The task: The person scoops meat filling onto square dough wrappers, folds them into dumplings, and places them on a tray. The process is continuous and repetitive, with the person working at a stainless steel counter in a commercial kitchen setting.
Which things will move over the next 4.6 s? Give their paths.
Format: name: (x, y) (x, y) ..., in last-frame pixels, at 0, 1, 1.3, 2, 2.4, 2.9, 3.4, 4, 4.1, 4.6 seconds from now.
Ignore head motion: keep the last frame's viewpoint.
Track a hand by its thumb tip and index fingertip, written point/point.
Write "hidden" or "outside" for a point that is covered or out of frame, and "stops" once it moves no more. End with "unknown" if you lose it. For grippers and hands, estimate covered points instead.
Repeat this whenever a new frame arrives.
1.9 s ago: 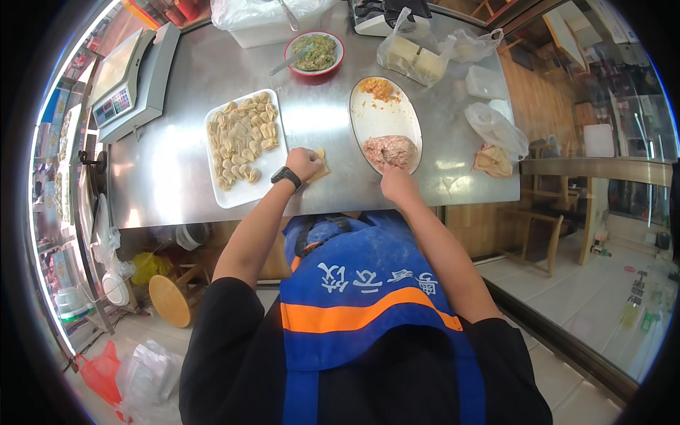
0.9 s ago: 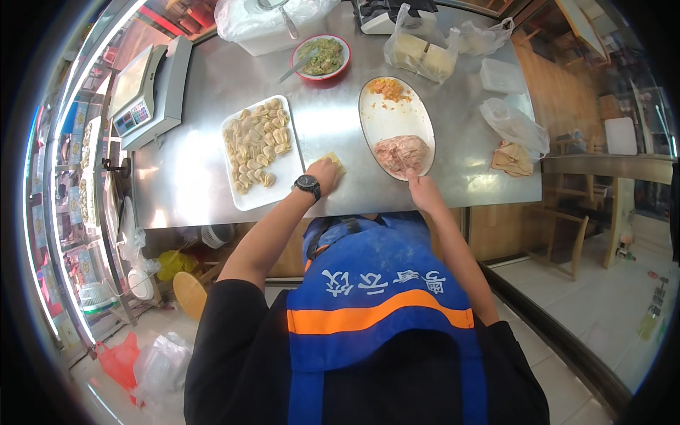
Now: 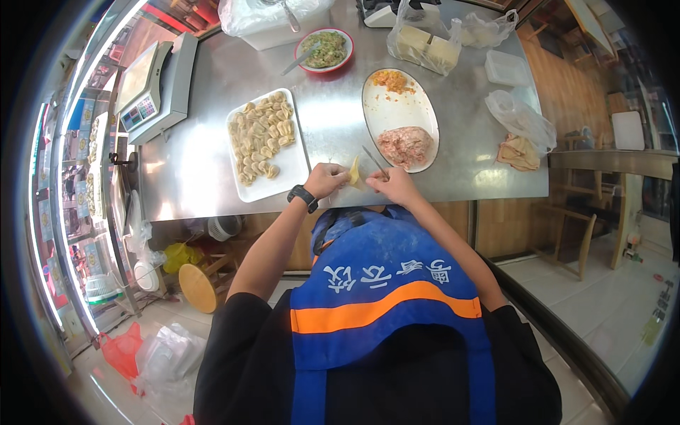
flat metal filling spatula: (374, 161) (380, 177) (411, 174) (400, 150) (397, 149) (395, 158) (391, 155) (377, 159) (382, 159) (398, 152)
square yellow dough wrapper: (354, 172) (288, 162) (315, 134) (353, 153) (357, 143) (378, 155) (377, 155) (372, 144) (372, 145) (380, 146)
square yellow dough wrapper: (355, 177) (378, 181) stops
left hand: (347, 174)/(347, 177) (274, 167)/(286, 147) (306, 133)/(312, 125) (341, 144)/(347, 141) (351, 139)/(356, 138) (376, 144)/(380, 149) (365, 141)/(378, 146) (354, 136)/(370, 137) (354, 136)/(370, 136) (365, 136)/(380, 136)
right hand: (370, 180)/(373, 184) (380, 184)/(385, 191) (413, 183)/(414, 195) (407, 158)/(408, 165) (404, 164)/(405, 164) (399, 160)/(399, 171) (395, 154)/(396, 169) (383, 162)/(392, 164) (388, 164)/(396, 167) (402, 159)/(410, 164)

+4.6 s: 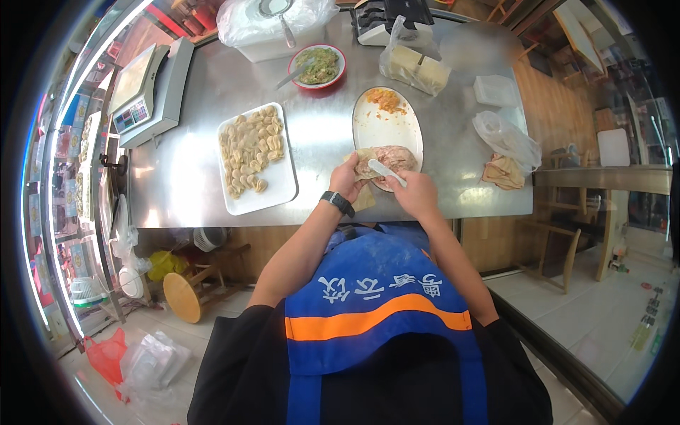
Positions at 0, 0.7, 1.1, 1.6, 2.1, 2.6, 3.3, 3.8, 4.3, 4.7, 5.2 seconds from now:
flat metal filling spatula: (385, 171) (390, 170) (395, 176) (402, 167) (406, 170) (410, 167) (414, 179) (377, 182) (372, 183) (369, 189) (385, 202)
square yellow dough wrapper: (367, 165) (381, 167) (384, 169) (380, 166) (381, 167) (377, 166) (373, 167) (372, 170) (366, 176) (361, 185) (301, 180)
left hand: (353, 154)/(367, 155) (371, 151)/(385, 153) (377, 157)/(381, 162) (371, 152)/(380, 155) (371, 151)/(383, 153) (365, 153)/(378, 155) (355, 152)/(373, 152) (357, 154)/(374, 157) (377, 187)/(373, 175) (363, 188)/(362, 183) (308, 171)/(313, 185)
right hand: (388, 178)/(396, 183) (398, 175)/(399, 185) (402, 173)/(400, 190) (412, 170)/(404, 189) (414, 172)/(408, 189) (414, 172)/(409, 188) (418, 179)/(410, 192) (383, 186)/(385, 180) (381, 187)/(381, 186) (381, 190)/(383, 191) (394, 204)/(394, 202)

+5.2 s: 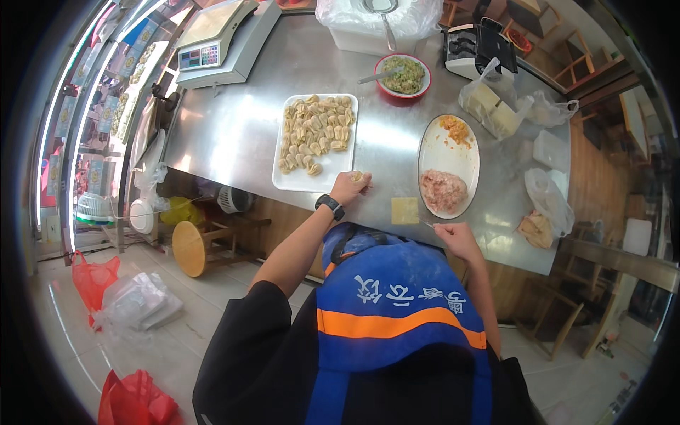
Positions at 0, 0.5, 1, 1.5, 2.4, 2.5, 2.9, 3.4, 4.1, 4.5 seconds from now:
flat metal filling spatula: (429, 224) (426, 227) (426, 231) (436, 227) (435, 199) (437, 197) (432, 202) (425, 206) (429, 194) (435, 193)
square yellow dough wrapper: (359, 177) (337, 159) (326, 159) (326, 159) (326, 159) (326, 159) (326, 159) (326, 159) (326, 159) hidden
square yellow dough wrapper: (405, 210) (405, 210) (405, 210) (404, 211) (395, 200) (394, 199) (412, 196) (413, 201) (411, 186) (422, 191)
left hand: (368, 172)/(367, 186) (353, 166)/(338, 168) (317, 175)/(312, 173) (394, 211)/(391, 208) (392, 194)/(405, 191) (396, 190)/(403, 190) (414, 181)/(412, 192) (407, 178)/(413, 187) (408, 169)/(414, 179) (429, 179)/(424, 189)
right hand: (438, 229)/(436, 227) (438, 234)/(436, 234) (438, 239)/(436, 237) (446, 236)/(444, 235) (441, 203)/(440, 212) (443, 201)/(442, 213) (435, 201)/(437, 210) (431, 206)/(432, 217) (437, 206)/(437, 198) (442, 206)/(443, 194)

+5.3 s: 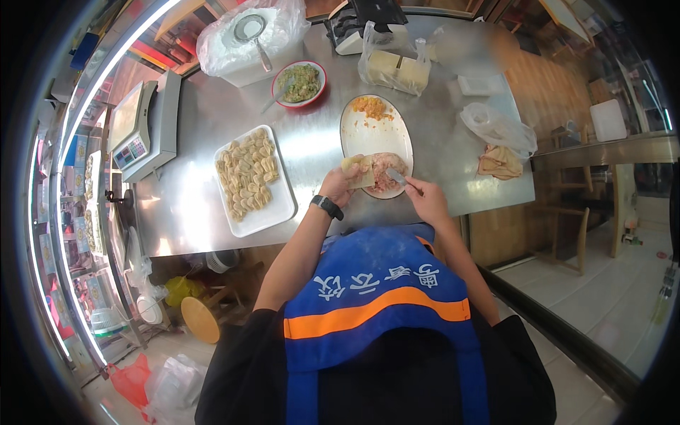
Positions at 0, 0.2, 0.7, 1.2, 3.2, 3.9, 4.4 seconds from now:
flat metal filling spatula: (397, 177) (378, 175) (376, 185) (388, 179) (400, 180) (370, 189) (365, 192)
left hand: (356, 162)/(365, 160) (348, 161)/(363, 161) (345, 167)/(361, 167) (343, 165)/(360, 164) (341, 155)/(358, 153) (349, 164)/(364, 163) (367, 194)/(366, 180)
right hand: (408, 186)/(406, 178) (389, 186)/(386, 178) (387, 193)/(386, 184) (396, 187)/(394, 177) (405, 189)/(402, 181) (379, 195)/(380, 190) (377, 195)/(381, 200)

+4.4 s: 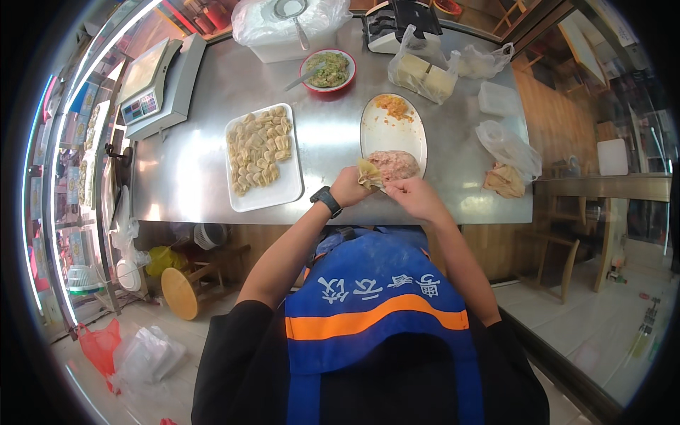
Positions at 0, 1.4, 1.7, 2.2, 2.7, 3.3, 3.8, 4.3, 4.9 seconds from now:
flat metal filling spatula: (378, 185) (393, 208) (404, 216) (436, 215) (459, 225) (454, 207) (404, 195) (403, 186) (412, 168)
square yellow dough wrapper: (369, 174) (270, 172) hidden hidden hidden hidden hidden hidden hidden
stack of yellow dough wrappers: (412, 69) (412, 69) (412, 69) (412, 69) (412, 75) (367, 102) (331, 189) stops
left hand: (378, 188)/(379, 174) (298, 189)/(288, 173) (342, 186)/(339, 178) (425, 81)/(424, 79) (423, 93)/(424, 78) (368, 100)/(364, 103) (336, 212)/(336, 199) (335, 200)/(334, 199) (336, 199)/(335, 197)
right hand: (390, 189)/(391, 195) (406, 211)/(401, 212) (417, 223)/(412, 225) (443, 226)/(435, 228) (466, 235)/(457, 236) (458, 211)/(450, 213) (415, 204)/(408, 209) (403, 189)/(405, 197) (415, 172)/(415, 185)

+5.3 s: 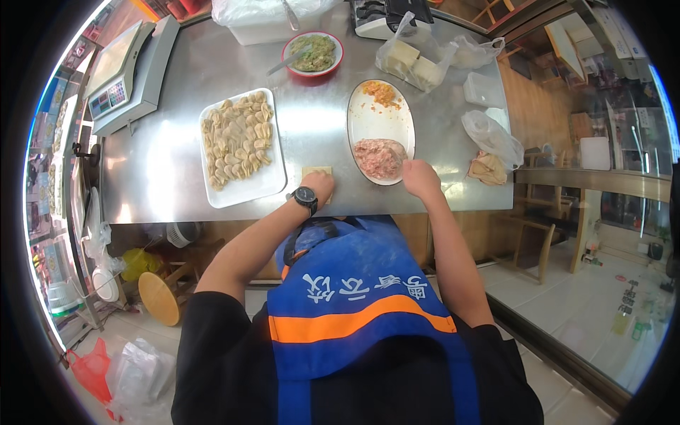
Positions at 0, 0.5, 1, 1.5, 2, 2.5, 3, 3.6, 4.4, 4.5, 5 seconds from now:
flat metal filling spatula: (399, 157) (391, 163) (390, 157) (387, 159) (380, 164) (378, 165) (384, 167) (381, 180) (358, 177) (362, 177) (371, 168)
square yellow dough wrapper: hidden (319, 174) (324, 160) (323, 166) (346, 169) (351, 175) (354, 174) (351, 178) (349, 175) (351, 168) (357, 161)
left hand: (327, 188)/(325, 186) (317, 174)/(315, 173) (303, 149)/(325, 146) (325, 159)/(323, 159) (343, 155)/(341, 168) (347, 160)/(348, 170) (345, 158)/(348, 167) (346, 163)/(348, 170) (335, 162)/(348, 165) (334, 157)/(349, 158) (350, 149)/(363, 150)
right hand: (402, 162)/(407, 172) (396, 170)/(399, 181) (398, 169)/(401, 176) (396, 175)/(394, 179) (389, 179)/(388, 181) (386, 176)/(384, 178) (394, 178)/(393, 186) (384, 184)/(386, 194) (366, 188)/(369, 190) (368, 187)/(371, 184) (378, 179)/(378, 173)

